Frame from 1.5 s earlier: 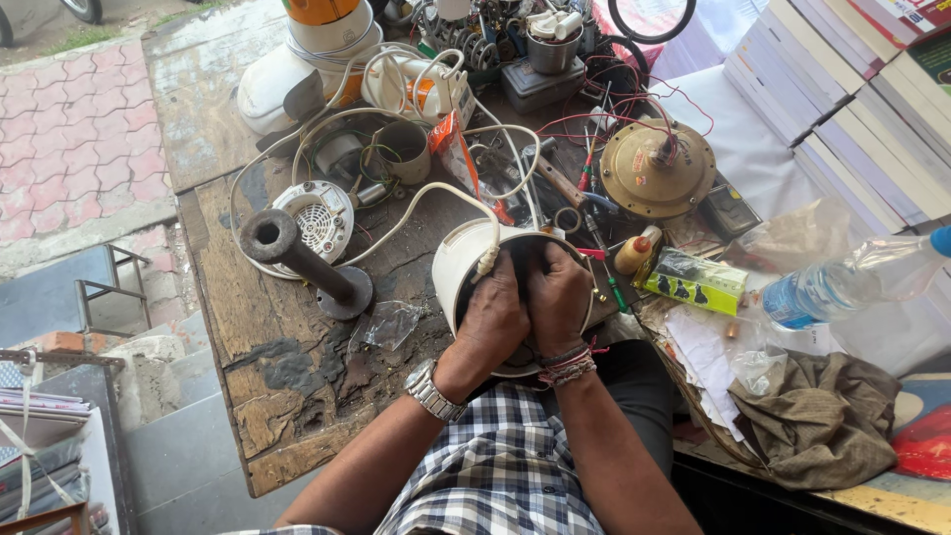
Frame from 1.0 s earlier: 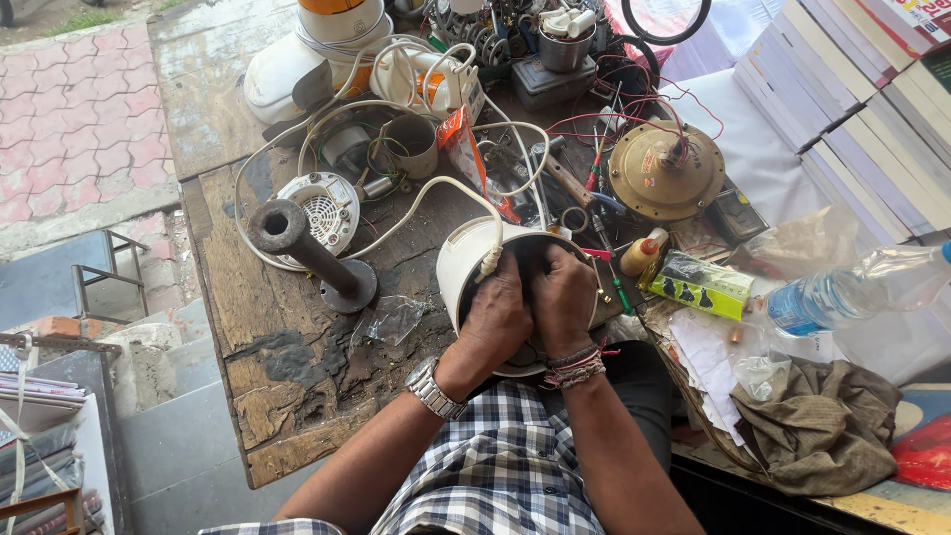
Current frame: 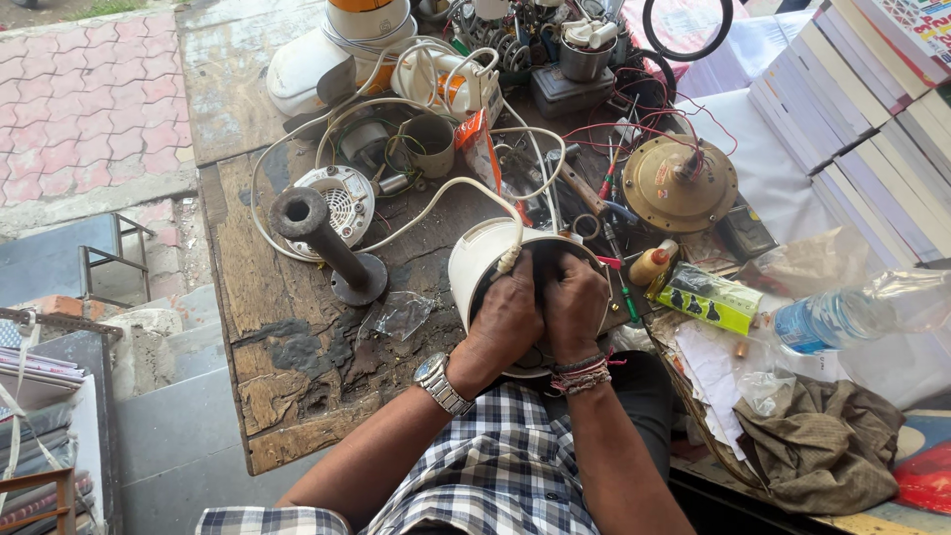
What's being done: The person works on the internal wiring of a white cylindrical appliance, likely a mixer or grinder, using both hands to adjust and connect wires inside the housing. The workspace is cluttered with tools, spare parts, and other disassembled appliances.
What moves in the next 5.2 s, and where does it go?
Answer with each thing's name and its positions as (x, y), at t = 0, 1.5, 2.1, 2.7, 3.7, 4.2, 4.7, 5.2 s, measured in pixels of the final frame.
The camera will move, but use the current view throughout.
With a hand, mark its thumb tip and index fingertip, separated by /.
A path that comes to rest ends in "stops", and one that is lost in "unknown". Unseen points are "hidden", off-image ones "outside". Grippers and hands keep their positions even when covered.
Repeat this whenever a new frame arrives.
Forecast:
left hand: (529, 299)/(522, 249) (530, 301)/(523, 255) (528, 297)/(524, 246) (525, 279)/(530, 246) (513, 231)/(514, 230) (499, 240)/(492, 243) (496, 244)/(491, 246) (497, 251)/(495, 252)
right hand: (549, 266)/(550, 259) (551, 277)/(560, 266) (548, 270)/(553, 263) (551, 274)/(553, 264) (534, 259)/(532, 252) (534, 258)/(533, 251) (525, 261)/(526, 251) (536, 259)/(531, 254)

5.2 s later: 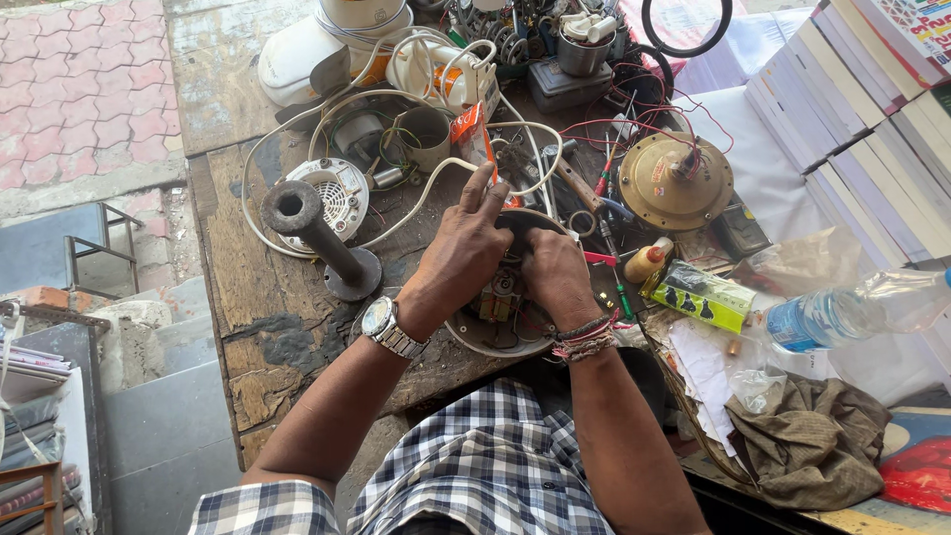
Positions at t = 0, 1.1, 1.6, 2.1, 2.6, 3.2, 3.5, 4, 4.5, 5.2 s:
left hand: (495, 245)/(493, 246) (499, 252)/(497, 251) (499, 245)/(498, 237) (506, 248)/(505, 245) (504, 251)/(501, 249) (498, 240)/(513, 224) (498, 238)/(513, 213) (497, 242)/(514, 218) (495, 247)/(513, 221) (500, 253)/(498, 250)

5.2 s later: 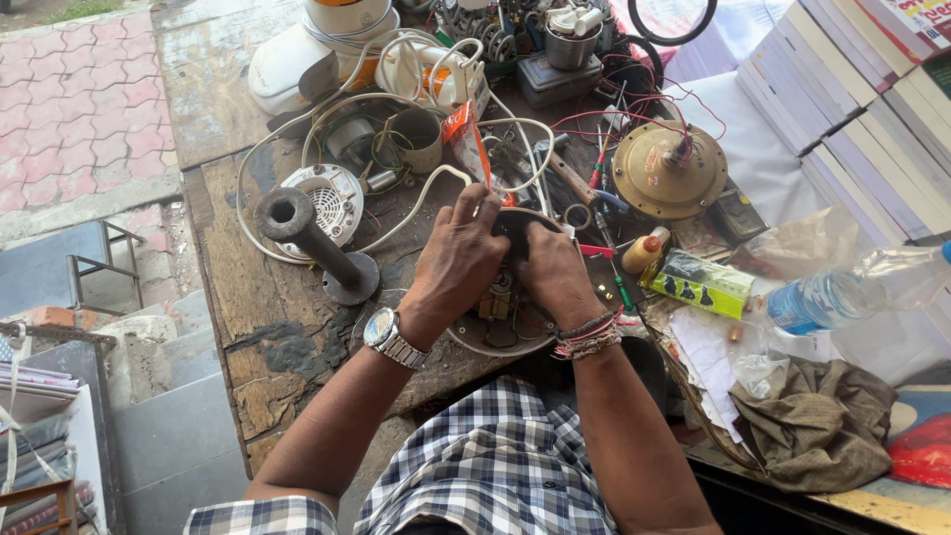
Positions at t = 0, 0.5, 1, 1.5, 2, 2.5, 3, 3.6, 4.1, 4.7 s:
white cylindrical mixer housing with motor and cord: (504, 281) (504, 281) (506, 282) (480, 240) (476, 235) (475, 238) stops
left hand: (492, 253)/(489, 249) (491, 245)/(488, 240) (491, 245)/(491, 237) (450, 207)/(459, 190) (447, 305)/(429, 268) (463, 233)/(474, 205) (451, 226)/(456, 190) (451, 232)/(461, 183) (462, 230)/(458, 176) (462, 229)/(460, 178)
right hand: (517, 260)/(528, 237) (515, 258)/(518, 229) (517, 259)/(531, 223) (518, 285)/(516, 273) (544, 336)/(549, 319) (493, 329)/(498, 305) (485, 321)/(480, 303) (484, 323)/(479, 305) (483, 205)/(482, 210) (482, 211)/(481, 216)

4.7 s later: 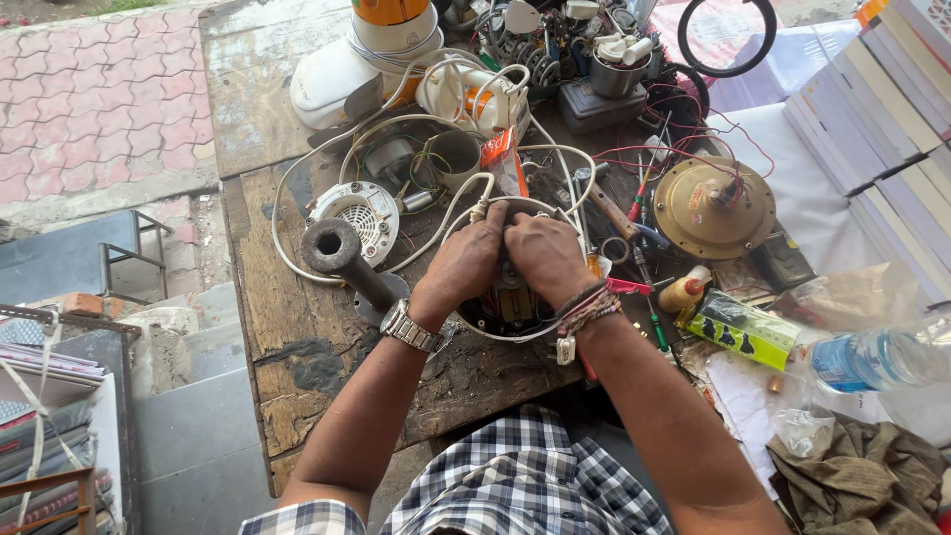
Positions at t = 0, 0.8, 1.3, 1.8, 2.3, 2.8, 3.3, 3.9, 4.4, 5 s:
left hand: (499, 254)/(501, 203) (493, 256)/(501, 199) (495, 256)/(501, 204) (489, 244)/(496, 205) (488, 245)/(495, 205) (491, 247)/(495, 208) (486, 247)/(493, 206) (483, 241)/(491, 209) (489, 250)/(498, 210) (489, 252)/(496, 209)

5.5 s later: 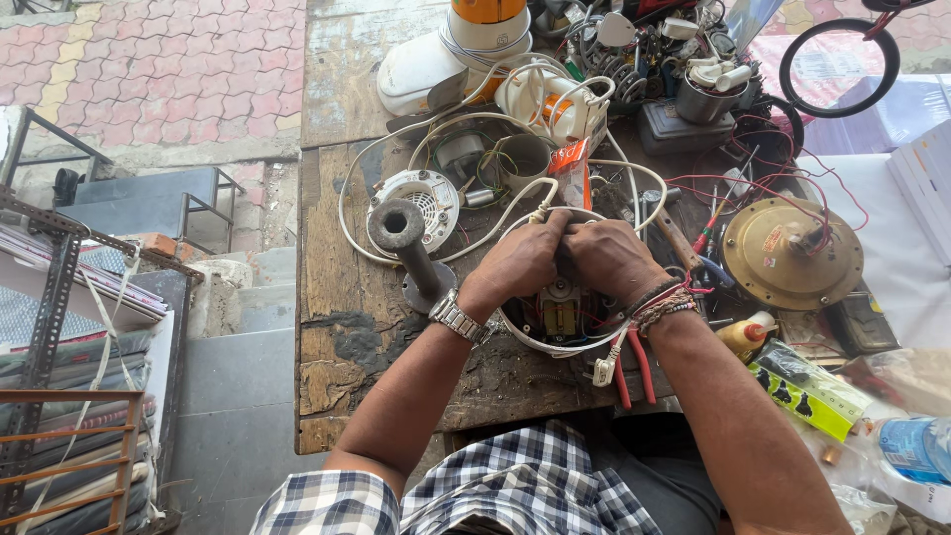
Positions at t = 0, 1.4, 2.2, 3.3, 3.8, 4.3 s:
right hand: (569, 256)/(568, 246) (581, 231)/(576, 225) (589, 225)/(578, 225) (580, 240)/(572, 237) (577, 245)/(566, 235) (568, 257)/(568, 244)

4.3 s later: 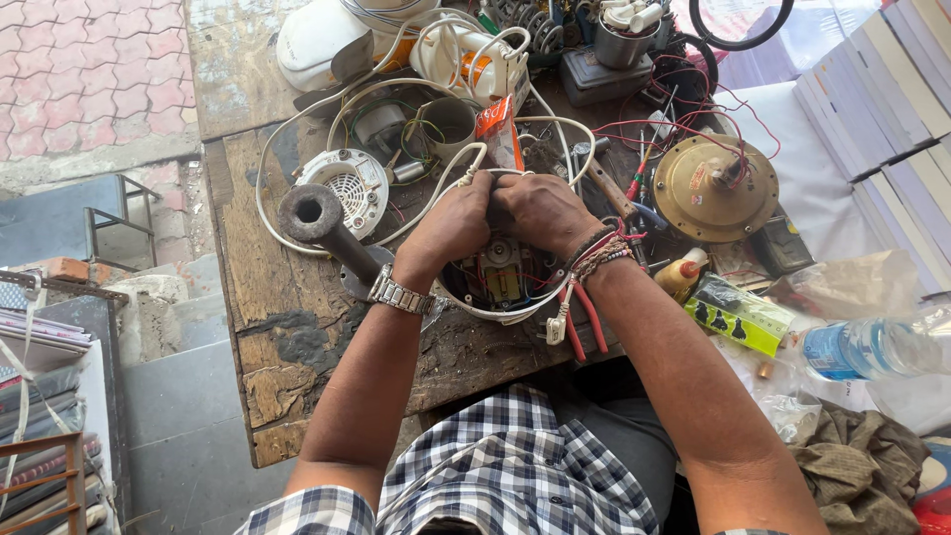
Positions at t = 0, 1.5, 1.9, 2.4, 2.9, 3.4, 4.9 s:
left hand: (479, 218)/(486, 189) (480, 218)/(485, 190) (478, 222)/(483, 192) (479, 218)/(489, 181) (477, 218)/(493, 173) (498, 219)/(492, 198) (456, 279)/(414, 242)
right hand: (504, 221)/(503, 208) (509, 214)/(500, 208) (510, 214)/(503, 209) (515, 173)/(511, 166) (516, 176)/(513, 168) (511, 179)/(510, 168) (517, 172)/(515, 163)

